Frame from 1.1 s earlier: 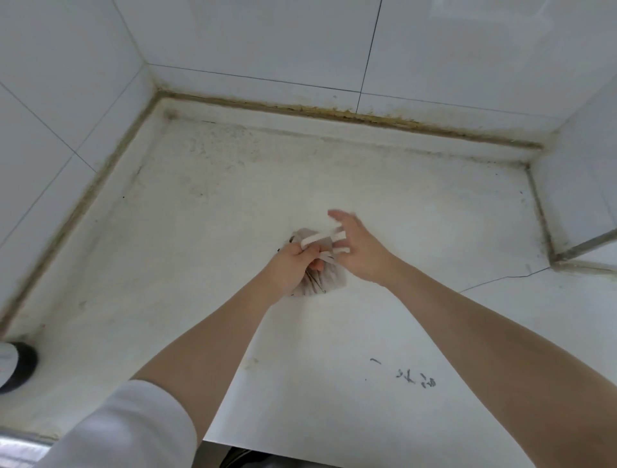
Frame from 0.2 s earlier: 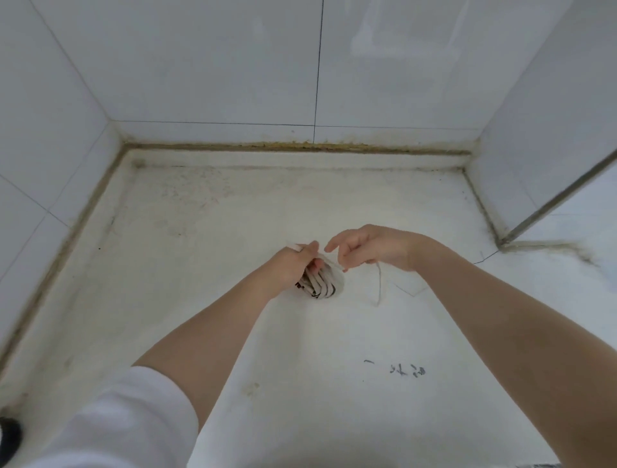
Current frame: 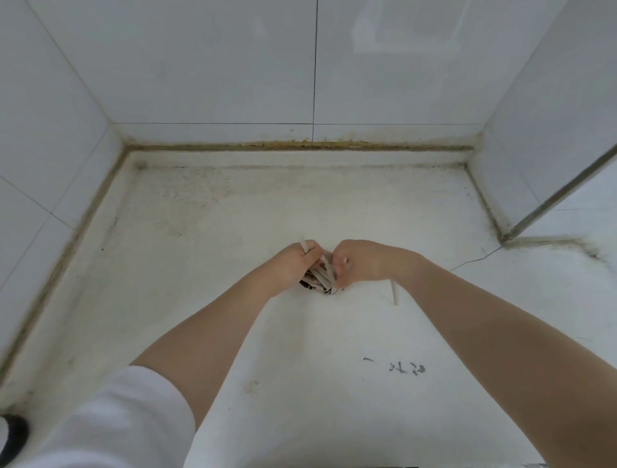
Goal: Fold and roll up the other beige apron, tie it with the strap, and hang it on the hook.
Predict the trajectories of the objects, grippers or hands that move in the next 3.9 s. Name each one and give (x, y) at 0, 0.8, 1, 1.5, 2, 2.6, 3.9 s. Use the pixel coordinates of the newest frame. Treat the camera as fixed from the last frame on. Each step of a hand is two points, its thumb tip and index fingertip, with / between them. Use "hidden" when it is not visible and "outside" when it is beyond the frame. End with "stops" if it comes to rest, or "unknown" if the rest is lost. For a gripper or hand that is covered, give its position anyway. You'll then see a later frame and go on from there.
rolled beige apron with straps: (321, 273) (354, 286) (358, 284) (349, 292) (351, 279) (353, 273) (348, 284)
left hand: (320, 248)/(320, 264) (342, 271)/(344, 271) (332, 269)/(342, 272) (316, 249)/(318, 253) (350, 271)/(352, 272) (329, 239)/(334, 256) (341, 256)/(340, 272)
right hand: (336, 286)/(341, 280) (350, 236)/(337, 228) (353, 223)/(343, 216) (348, 280)/(365, 286) (360, 243)/(350, 265) (357, 250)/(351, 248) (343, 265)/(329, 258)

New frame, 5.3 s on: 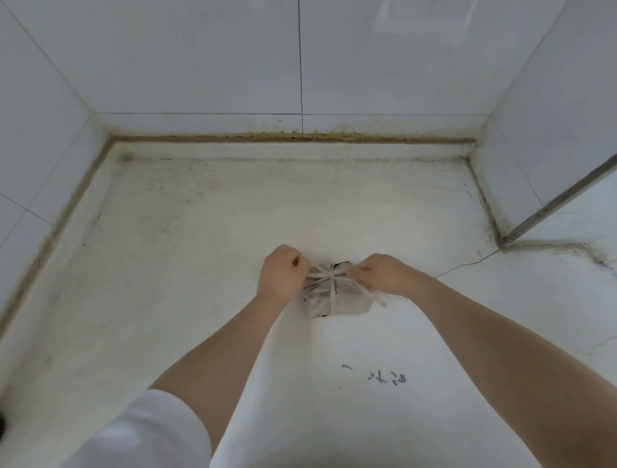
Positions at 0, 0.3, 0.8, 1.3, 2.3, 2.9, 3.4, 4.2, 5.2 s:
rolled beige apron with straps: (336, 289) (327, 281) (320, 275) (329, 279) (338, 271) (564, 291) outside hidden hidden
left hand: (297, 260)/(294, 275) (318, 250)/(317, 263) (284, 237)/(290, 246) (303, 218)/(292, 237) (364, 192)/(360, 227) (589, 232)/(525, 210) outside unknown
right hand: (348, 270)/(370, 279) (331, 285)/(353, 283) (344, 258)/(353, 277) (336, 219)/(352, 236) (354, 212)/(343, 207) outside outside unknown

